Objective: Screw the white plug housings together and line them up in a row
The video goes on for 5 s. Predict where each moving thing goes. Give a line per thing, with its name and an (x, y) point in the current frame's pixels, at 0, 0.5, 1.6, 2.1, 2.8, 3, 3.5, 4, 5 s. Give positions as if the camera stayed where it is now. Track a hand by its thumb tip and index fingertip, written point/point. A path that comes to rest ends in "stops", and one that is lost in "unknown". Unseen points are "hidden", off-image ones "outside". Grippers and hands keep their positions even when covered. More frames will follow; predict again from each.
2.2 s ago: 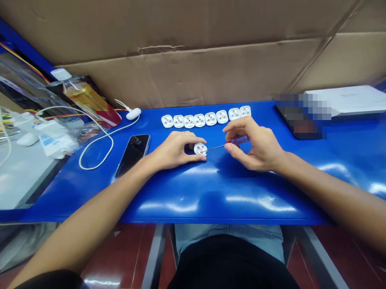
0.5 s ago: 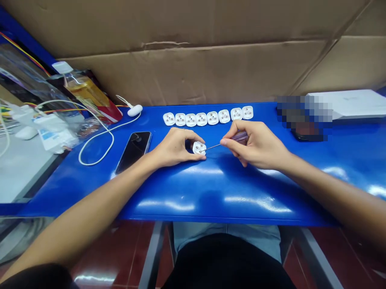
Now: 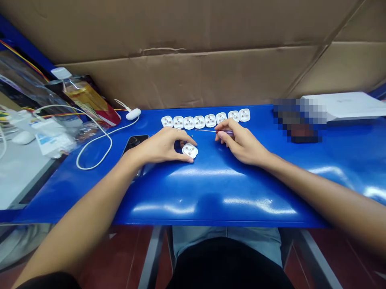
screwdriver with purple and red handle: (218, 132) (214, 135) (220, 133) (224, 134) (220, 139) (220, 140) (220, 140) (223, 141) (224, 144)
left hand: (195, 161)/(197, 147) (192, 161)/(194, 148) (196, 135)/(193, 134) (196, 138)/(199, 137) (199, 155)/(199, 142) (199, 155)/(200, 142) (199, 155)/(200, 142) (202, 159)/(202, 147) (202, 158)/(206, 145)
right hand: (218, 132)/(216, 131) (213, 137)/(211, 137) (224, 135)/(220, 134) (226, 131)/(224, 128) (220, 140)/(224, 139) (220, 141)/(224, 139) (219, 141)/(224, 140) (220, 143)/(221, 138) (220, 144)/(222, 144)

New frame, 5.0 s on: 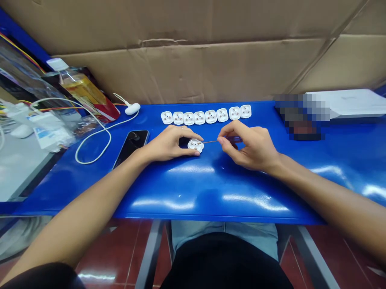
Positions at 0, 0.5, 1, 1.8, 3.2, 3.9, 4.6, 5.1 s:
left hand: (201, 154)/(205, 142) (203, 156)/(206, 143) (201, 154)/(204, 142) (202, 155)/(205, 140) (201, 140)/(200, 139) (201, 153)/(201, 138) stops

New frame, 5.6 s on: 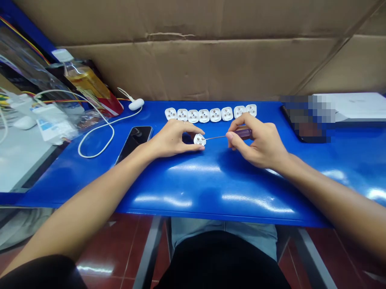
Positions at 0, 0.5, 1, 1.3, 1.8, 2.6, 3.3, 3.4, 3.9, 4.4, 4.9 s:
left hand: (205, 149)/(206, 136) (204, 149)/(207, 135) (205, 149)/(207, 136) (205, 149)/(207, 136) (204, 150)/(210, 135) (204, 148)/(210, 134) (205, 141)/(206, 140) (205, 140)/(205, 138) (205, 141)/(205, 142) (205, 141)/(205, 142) (204, 150)/(207, 132)

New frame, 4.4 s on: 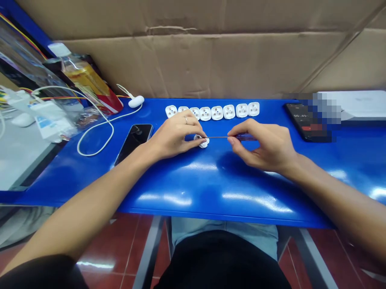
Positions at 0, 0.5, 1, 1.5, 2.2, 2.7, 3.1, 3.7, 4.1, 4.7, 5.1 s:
left hand: (207, 139)/(206, 140) (206, 149)/(209, 131) (204, 149)/(206, 134) (204, 148)/(206, 134) (205, 149)/(207, 134) stops

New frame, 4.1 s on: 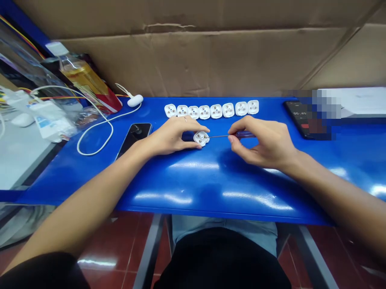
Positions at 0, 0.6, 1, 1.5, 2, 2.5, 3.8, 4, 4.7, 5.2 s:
screwdriver with purple and red handle: (232, 136) (230, 138) (231, 136) (232, 134) (234, 132) (235, 131) (238, 134) (238, 131) stops
left hand: (203, 146)/(211, 132) (204, 147)/(209, 132) (204, 148)/(209, 132) (205, 149)/(210, 133) (206, 148)/(210, 132) (209, 145)/(210, 129) (210, 152)/(213, 136) stops
right hand: (232, 137)/(231, 137) (230, 142)/(225, 139) (233, 137)/(229, 133) (234, 136)/(229, 127) (235, 134)/(232, 123) (235, 132)/(233, 121) (239, 130)/(239, 131) (237, 132)/(237, 126) (234, 131)/(238, 123) (230, 133)/(235, 136)

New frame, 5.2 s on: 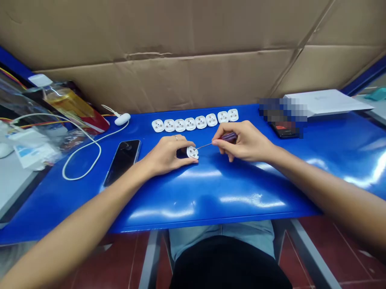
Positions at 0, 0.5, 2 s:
screwdriver with purple and red handle: (218, 141) (218, 128) hidden
left hand: (200, 161)/(197, 149) (193, 159)/(189, 137) (202, 170)/(206, 144)
right hand: (212, 144)/(217, 146) (220, 130)/(214, 120) unknown

